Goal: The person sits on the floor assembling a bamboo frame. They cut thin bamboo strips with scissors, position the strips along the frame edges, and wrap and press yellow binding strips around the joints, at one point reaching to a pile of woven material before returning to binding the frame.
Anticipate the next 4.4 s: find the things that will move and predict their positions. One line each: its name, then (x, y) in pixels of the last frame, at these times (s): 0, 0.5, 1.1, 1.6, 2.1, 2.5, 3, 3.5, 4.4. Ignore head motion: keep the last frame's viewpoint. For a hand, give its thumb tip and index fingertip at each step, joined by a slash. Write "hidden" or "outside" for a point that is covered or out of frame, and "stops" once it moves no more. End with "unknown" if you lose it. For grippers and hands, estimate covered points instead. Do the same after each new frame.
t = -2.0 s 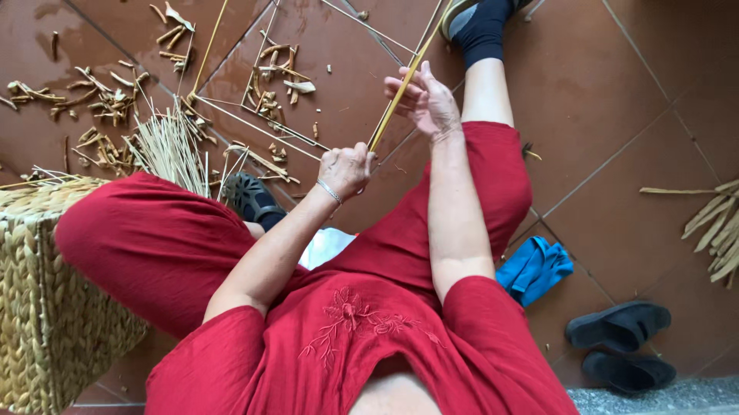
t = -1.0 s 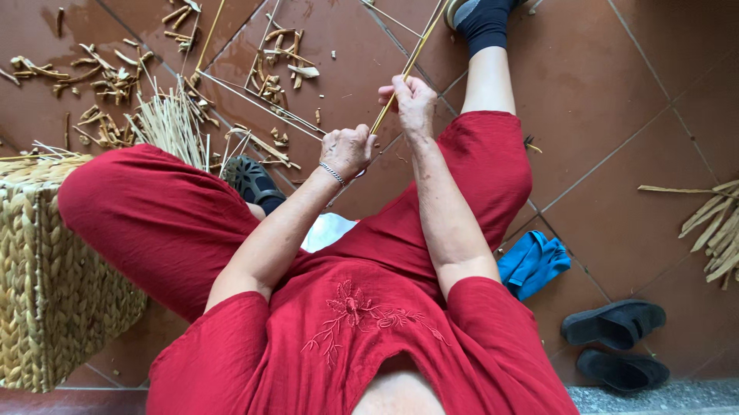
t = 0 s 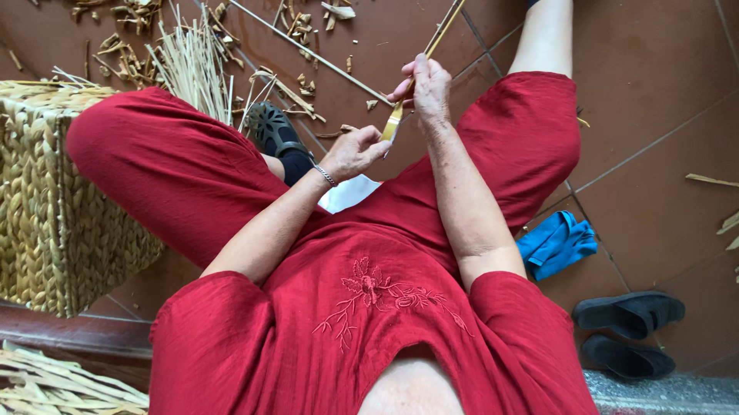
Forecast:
rectangular wire basket frame: (346, 35) (355, 38) (353, 26) outside outside outside outside stops
roll of yellow tape: (391, 127) (372, 119) (364, 96) (387, 50) (404, 39) (336, 38) (259, 49) (269, 24) (223, 2)
left hand: (389, 143)/(382, 145) (388, 148)/(377, 147) (382, 124)/(366, 120) (388, 70)/(390, 66) (406, 37)/(399, 37) (337, 23)/(330, 38) (284, 29)/(255, 26) (282, 15)/(261, 9) (294, 20)/(283, 17)
right hand: (422, 53)/(407, 68) (434, 44)/(416, 54) (403, 87)/(402, 87) (451, 21)/(444, 31) (461, 30)/(463, 28) (464, 27)/(473, 10) (468, 27)/(477, 11) (468, 28)/(479, 11) (402, 24)/(406, 24)

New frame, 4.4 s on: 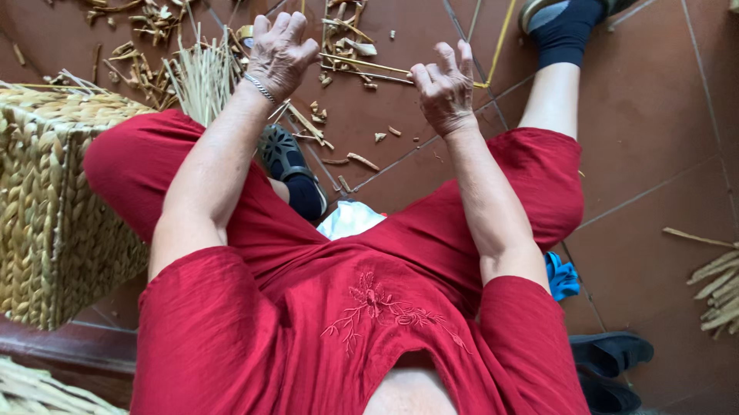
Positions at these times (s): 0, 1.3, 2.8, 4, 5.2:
rectangular wire basket frame: (404, 37) (401, 4) outside outside (454, 84)
roll of yellow tape: (247, 37) hidden (296, 50) (300, 55) hidden
left hand: (313, 58)/(304, 56) (313, 69)/(304, 61) (299, 34)/(285, 28) (298, 33)/(297, 67) (411, 138)/(407, 142)
right hand: (416, 74)/(420, 75) outside (312, 48)/(310, 44) (313, 8)/(326, 16) (499, 142)/(506, 132)

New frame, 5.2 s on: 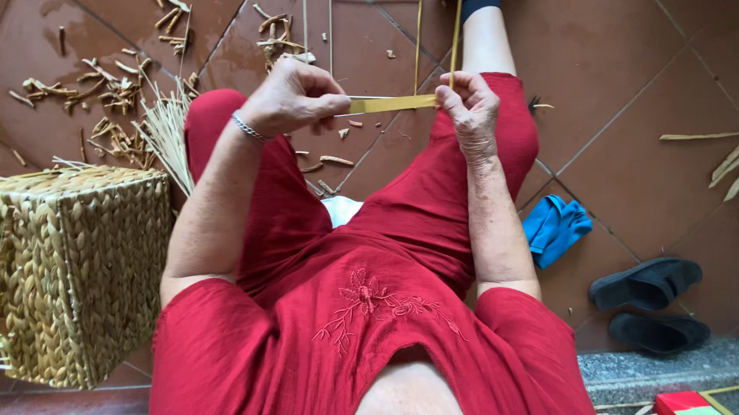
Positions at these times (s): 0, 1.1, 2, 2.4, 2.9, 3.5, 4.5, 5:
rectangular wire basket frame: (381, 48) (378, 50) (381, 44) (379, 10) outside outside outside outside
roll of yellow tape: hidden hidden (256, 81) (260, 78) (295, 86) (329, 94) hidden hidden
left hand: (344, 101)/(345, 108) (311, 93)/(310, 81) (334, 88)/(315, 84) (327, 79)/(319, 77) (320, 84)/(326, 79) (390, 94)/(385, 95) (404, 92)/(394, 95) (405, 92)/(394, 95)
right hand: (443, 89)/(447, 78) (441, 86)/(456, 70) (423, 86)/(435, 87) (426, 81)/(435, 85) (446, 74)/(435, 64) (497, 20)/(495, 23) (513, 9)/outside (511, 6)/outside

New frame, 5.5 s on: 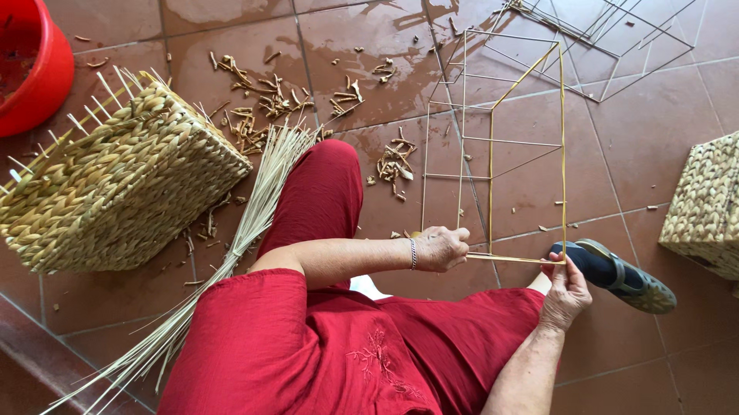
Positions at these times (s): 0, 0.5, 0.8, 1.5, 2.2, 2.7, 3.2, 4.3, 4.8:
rectangular wire basket frame: (499, 145) (479, 140) (484, 148) (493, 154) (472, 190) (471, 178) (486, 193) (516, 202) (511, 196)
roll of yellow tape: hidden (445, 242) (457, 249) (494, 279) (500, 288) (515, 273) (488, 233) (401, 160) (383, 142)
left hand: (462, 262)/(454, 258) (476, 270)/(477, 270) (491, 279)/(500, 273) (479, 285)/(487, 273) (486, 297)/(487, 288) (514, 276)/(502, 262) (495, 233)/(469, 227) (416, 150)/(412, 147) (394, 134)/(387, 136)
right hand: (560, 261)/(562, 253) (565, 241)/(590, 231) (552, 268)/(538, 260) (528, 269)/(523, 265) (537, 280)/(531, 278) (542, 286)/(542, 280) (580, 296)/(578, 292) (589, 291)/(585, 287) (594, 292)/(590, 288)

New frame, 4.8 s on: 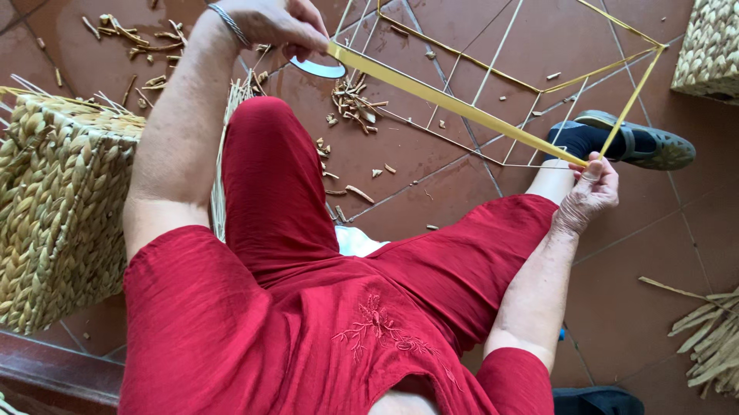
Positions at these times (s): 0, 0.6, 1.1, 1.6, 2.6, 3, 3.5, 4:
rectangular wire basket frame: (491, 75) (491, 73) (492, 88) (488, 91) (468, 97) (458, 103) (463, 110) (462, 109)
roll of yellow tape: (318, 61) (303, 45) (331, 52) (329, 117) (341, 130) (343, 128) stops
left hand: (326, 45)/(321, 50) (334, 43)/(313, 39) (338, 45)/(347, 44) (382, 143)/(373, 143) (389, 160)/(380, 163) (390, 159)/(386, 160) (396, 156)/(394, 153) (399, 162)/(390, 152)
right hand: (598, 160)/(594, 155) (599, 159)/(595, 154) (604, 157)/(614, 151) (628, 119)/(625, 127) (520, 126)/(526, 117) (513, 128)/(503, 135) (477, 134)/(480, 124) (440, 140)/(438, 138)

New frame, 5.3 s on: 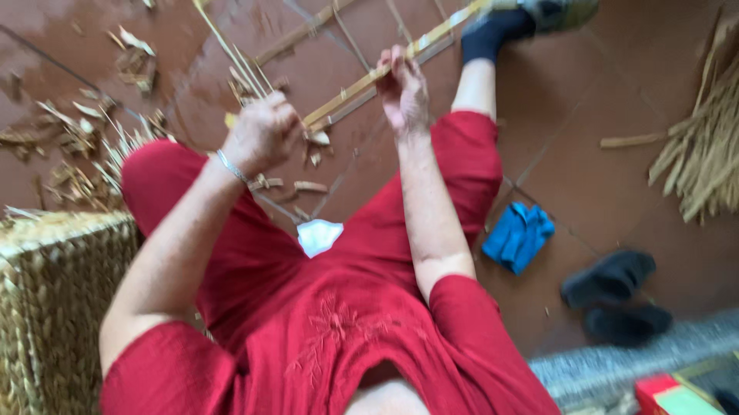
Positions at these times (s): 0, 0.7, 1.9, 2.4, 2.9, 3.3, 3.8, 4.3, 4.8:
rectangular wire basket frame: (329, 48) (324, 56) (363, 29) (367, 6) (376, 0) (385, 20) (388, 14) outside outside
roll of yellow tape: (232, 121) (229, 129) (235, 126) (235, 123) (241, 117) (281, 130) (293, 146) (301, 135) (280, 9)
left hand: (301, 127)/(291, 128) (300, 138)/(285, 138) (308, 136)/(297, 133) (303, 127)/(299, 126) (314, 118)/(301, 110) (286, 140)/(264, 95) (277, 139)/(283, 153) (293, 115)/(296, 131) (247, 49)/(258, 39)
right hand: (402, 58)/(398, 53) (453, 38)/(450, 19) outside outside (444, 22)/(452, 6) (335, 106)/(327, 92) (298, 120)/(307, 117) (285, 99)/(293, 96) outside

